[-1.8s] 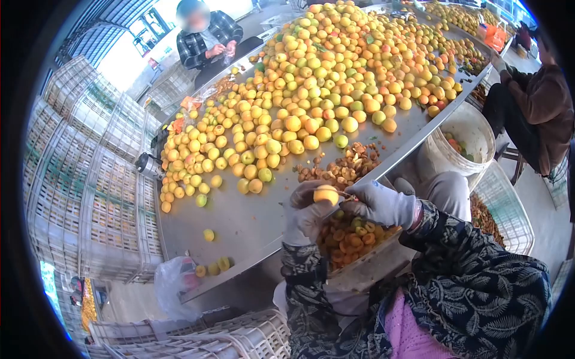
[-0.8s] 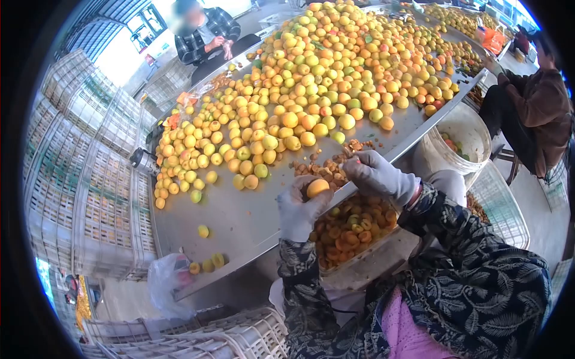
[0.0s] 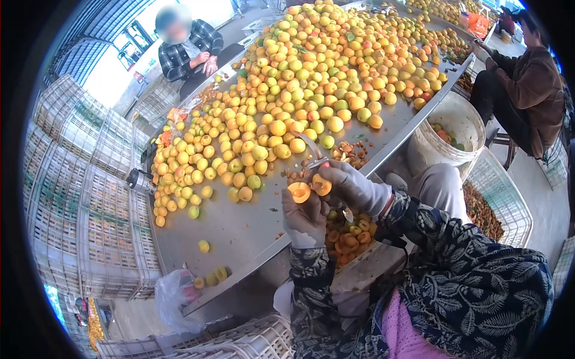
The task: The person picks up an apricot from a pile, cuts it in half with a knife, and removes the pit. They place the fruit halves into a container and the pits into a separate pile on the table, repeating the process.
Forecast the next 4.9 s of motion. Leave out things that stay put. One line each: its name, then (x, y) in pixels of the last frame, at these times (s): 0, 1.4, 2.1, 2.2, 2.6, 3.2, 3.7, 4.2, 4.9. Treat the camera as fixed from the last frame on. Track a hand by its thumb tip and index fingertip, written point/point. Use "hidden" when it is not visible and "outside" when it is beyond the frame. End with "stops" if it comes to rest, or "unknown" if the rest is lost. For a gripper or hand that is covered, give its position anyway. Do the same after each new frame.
curved knife with red handle: (323, 165) (323, 134) (332, 158) (366, 128) (468, 120) (349, 128) (352, 144) (365, 138) (355, 130)
yellow-green apricot: (327, 142) (321, 144) (317, 170) (347, 133) (450, 126) hidden hidden hidden hidden
orange apricot: hidden hidden hidden hidden hidden hidden hidden (286, 130) (305, 135)
left hand: (284, 191)/(302, 184) (311, 190)/(313, 190) (305, 181)/(307, 172) (311, 184)/(313, 177) (319, 183)/(322, 181) (303, 184)/(301, 177) (262, 135)/(249, 133) (294, 142)/(284, 132) (310, 137)/(303, 127)
right hand: (322, 172)/(312, 177) (323, 148)/(325, 138) (327, 170)/(319, 161) (357, 141)/(355, 122) (456, 117)/(463, 114) (346, 136)/(353, 128) (352, 153)/(353, 145) (364, 146)/(365, 139) (352, 138)/(351, 133)

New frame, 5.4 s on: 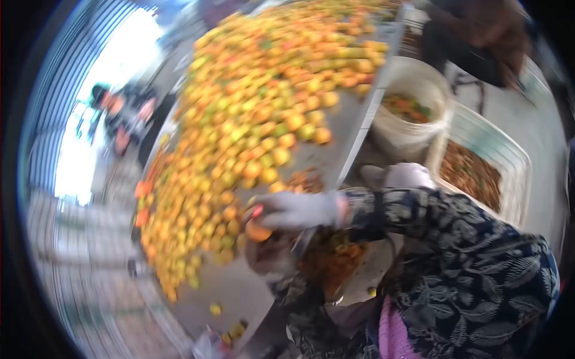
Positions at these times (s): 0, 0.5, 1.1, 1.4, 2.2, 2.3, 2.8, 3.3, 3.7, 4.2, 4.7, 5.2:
curved knife with red handle: (257, 211) (262, 231) (264, 236) (272, 235) (271, 241) (272, 239) (276, 242) (278, 247) (281, 247) (281, 244) (278, 246) (284, 237)
orange apricot: (258, 231) (254, 239) (254, 245) (256, 248) (243, 249) (243, 248) (251, 246) (251, 259) (252, 262) (249, 257) (252, 257) (264, 264)
left hand: (241, 242)/(251, 222) (236, 243)/(244, 224) (240, 246)/(247, 232) (245, 247)/(248, 235) (229, 261)/(242, 235) (232, 263)/(245, 235) (237, 263)/(247, 234) (251, 269)/(246, 243) (256, 268)/(244, 247) (248, 266)/(245, 244) (258, 262)/(246, 245) (283, 262)/(270, 249)
right hand: (279, 238)/(260, 224) (263, 244)/(263, 235) (264, 246)/(263, 240) (268, 245)/(269, 242) (272, 253)/(265, 236) (274, 251)/(266, 233) (277, 252)/(268, 239) (279, 259)/(277, 251) (280, 259)/(284, 252) (279, 258)/(281, 250) (280, 260)/(283, 260) (282, 245)/(292, 250)

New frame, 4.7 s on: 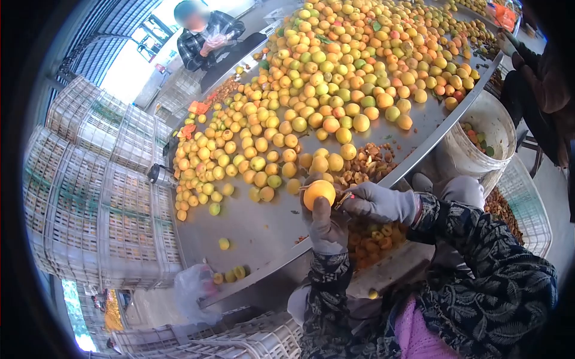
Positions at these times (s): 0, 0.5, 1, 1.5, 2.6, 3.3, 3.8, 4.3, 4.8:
curved knife with red handle: (349, 195) (358, 188) (356, 159) (361, 161) (353, 146) (341, 143) (356, 143) (318, 168) (338, 197)
orange apricot: (319, 195) (327, 207) (355, 189) (350, 193) (350, 212) (333, 218) (345, 219) hidden hidden
yellow apricot: (335, 162) (335, 162) (335, 162) (335, 162) (335, 162) (335, 162) (335, 162) (311, 180) (310, 203)
left hand: (326, 200)/(316, 182) (350, 210)/(338, 195) (373, 193)/(340, 173) (323, 188)/(341, 180) (352, 202)/(345, 194) (346, 215)/(332, 197) (357, 213)/(348, 210) (324, 206)/(333, 205) (298, 208)/(309, 192)
right hand: (347, 207)/(343, 212) (355, 194)/(357, 205) (349, 178)/(345, 169) (352, 168)/(354, 172) (332, 147)/(332, 161) (325, 148)/(335, 169) (342, 148)/(344, 155) (317, 193)/(322, 178) (326, 217)/(326, 197)

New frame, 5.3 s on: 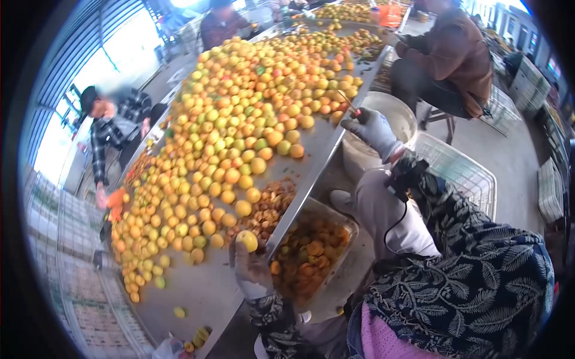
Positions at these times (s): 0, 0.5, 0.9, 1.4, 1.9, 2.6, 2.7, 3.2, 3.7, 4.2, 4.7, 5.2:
curved knife with red handle: (356, 112) (380, 99) (390, 110) (332, 133) (253, 238) (236, 237) (242, 229) (249, 244) (262, 247) (272, 246) (279, 249) (280, 247)
yellow apricot: (246, 241) (253, 238) (256, 236) (247, 238) (244, 244) (225, 247) (221, 251) (225, 248) (229, 253) (248, 254) (254, 256) (255, 255)
left hand: (235, 245)/(243, 233) (243, 242)/(248, 230) (246, 238)/(254, 227) (235, 245)/(236, 229) (227, 255)/(238, 234) (224, 244)/(220, 241) (219, 246)/(212, 244) (212, 255)/(223, 237) (234, 261)/(222, 240) (251, 255)/(245, 240) (258, 257)/(248, 241) (264, 255)/(252, 236)
right hand: (348, 121)/(354, 115) (371, 112)/(381, 101) (386, 119)/(391, 113) (329, 142)/(324, 143) (253, 249)/(251, 244) (237, 242)/(241, 236) (242, 233)/(245, 223) (251, 253)/(252, 244) (260, 259)/(265, 256) (270, 258)/(268, 258) (278, 258)/(269, 252) (280, 258)/(275, 261)

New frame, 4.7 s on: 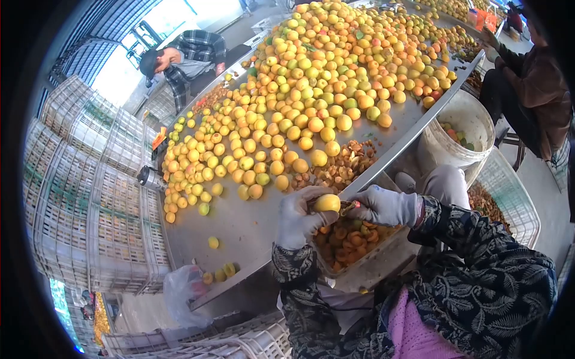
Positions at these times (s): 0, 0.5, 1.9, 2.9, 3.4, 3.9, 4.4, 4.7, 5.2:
curved knife with red handle: (354, 204) (357, 201) (346, 155) (328, 190) (356, 151) (343, 135) (327, 134) (302, 154) (327, 128)
yellow apricot: (327, 204) (330, 203) (339, 184) (349, 182) (353, 180) (333, 199) (339, 203) (332, 201) (321, 199)
left hand: (335, 204)/(327, 187) (342, 204)/(334, 183) (353, 190)/(327, 172) (328, 190)/(332, 187) (342, 186)/(343, 187) (325, 189)/(332, 182) (334, 189)/(331, 184) (337, 200)/(321, 189) (320, 187)/(320, 180)
right hand: (351, 212)/(342, 204) (356, 212)/(347, 215) (336, 163)/(330, 158) (324, 195)/(332, 187) (340, 173)/(341, 168) (330, 136)/(329, 151) (314, 138)/(312, 146) (289, 164)/(288, 169) (312, 134)/(315, 148)

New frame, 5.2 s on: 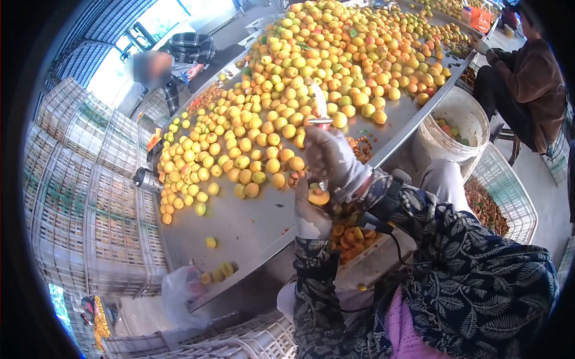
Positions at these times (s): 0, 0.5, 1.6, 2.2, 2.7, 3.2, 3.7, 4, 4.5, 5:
curved knife with red handle: (323, 125) (328, 140) (312, 174) (310, 182) (314, 177) (318, 192) (324, 183) (334, 194) (339, 192) (342, 185)
yellow apricot: (316, 154) (316, 154) (291, 186) (292, 186) (283, 188) (290, 190) (299, 179) (306, 195) (304, 190) (309, 181)
left hand: (317, 183)/(316, 177) (313, 181)/(303, 181) (279, 187)/(286, 171) (283, 186)/(292, 176) (284, 185)/(278, 180) (278, 189)/(290, 179) (282, 186)/(297, 170) (302, 198)/(299, 180) (303, 200)/(298, 181) (310, 188)/(308, 172)
right hand: (308, 130)/(311, 144) (322, 149)/(326, 149) (309, 185)/(306, 177) (308, 190)/(307, 186) (314, 188)/(317, 180) (316, 202)/(319, 195) (322, 193)/(320, 187) (331, 200)/(330, 195) (333, 202)/(331, 196) (334, 197)/(335, 198)

